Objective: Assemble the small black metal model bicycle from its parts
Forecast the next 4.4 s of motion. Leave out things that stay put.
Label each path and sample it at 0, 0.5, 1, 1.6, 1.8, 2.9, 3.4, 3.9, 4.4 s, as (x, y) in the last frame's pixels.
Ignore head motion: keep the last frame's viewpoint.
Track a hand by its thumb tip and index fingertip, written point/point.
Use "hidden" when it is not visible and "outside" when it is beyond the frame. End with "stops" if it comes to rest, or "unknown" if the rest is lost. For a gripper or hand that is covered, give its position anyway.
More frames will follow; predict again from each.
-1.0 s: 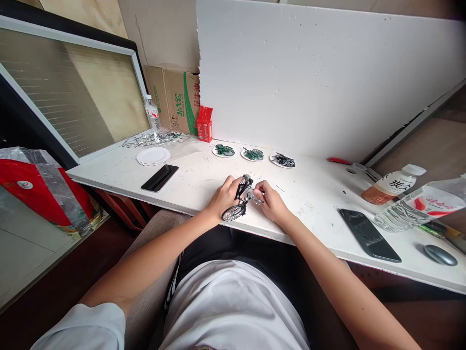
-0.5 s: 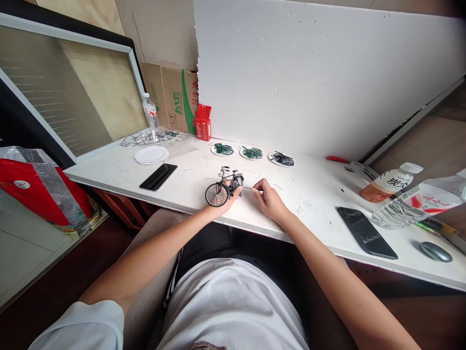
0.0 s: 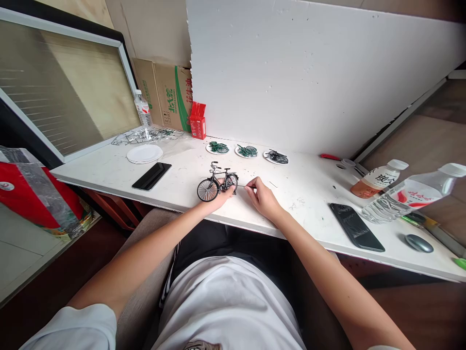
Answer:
right hand: (246, 188)/(249, 188) (246, 187)/(248, 187) (245, 189)/(247, 191) (244, 190)/(247, 193) (244, 190)/(246, 192) (242, 190)/(243, 192) (243, 188)/(241, 197) (243, 186)/(241, 199) (243, 192)/(245, 195)

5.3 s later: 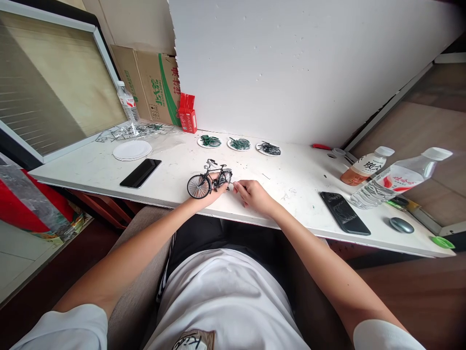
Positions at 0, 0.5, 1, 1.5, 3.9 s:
small black model bicycle: (210, 180) (210, 175) (212, 176) (217, 177) (237, 162)
small thin screwdriver: (234, 184) (240, 175) hidden hidden hidden
left hand: (230, 183)/(228, 183) (230, 181)/(223, 176) (229, 183)/(220, 174) (234, 187)/(225, 178) (159, 165)/(150, 162)
right hand: (234, 183)/(236, 196) (244, 175)/(245, 186) (246, 182)/(249, 184) (245, 173)/(240, 179) (252, 165)/(252, 171)

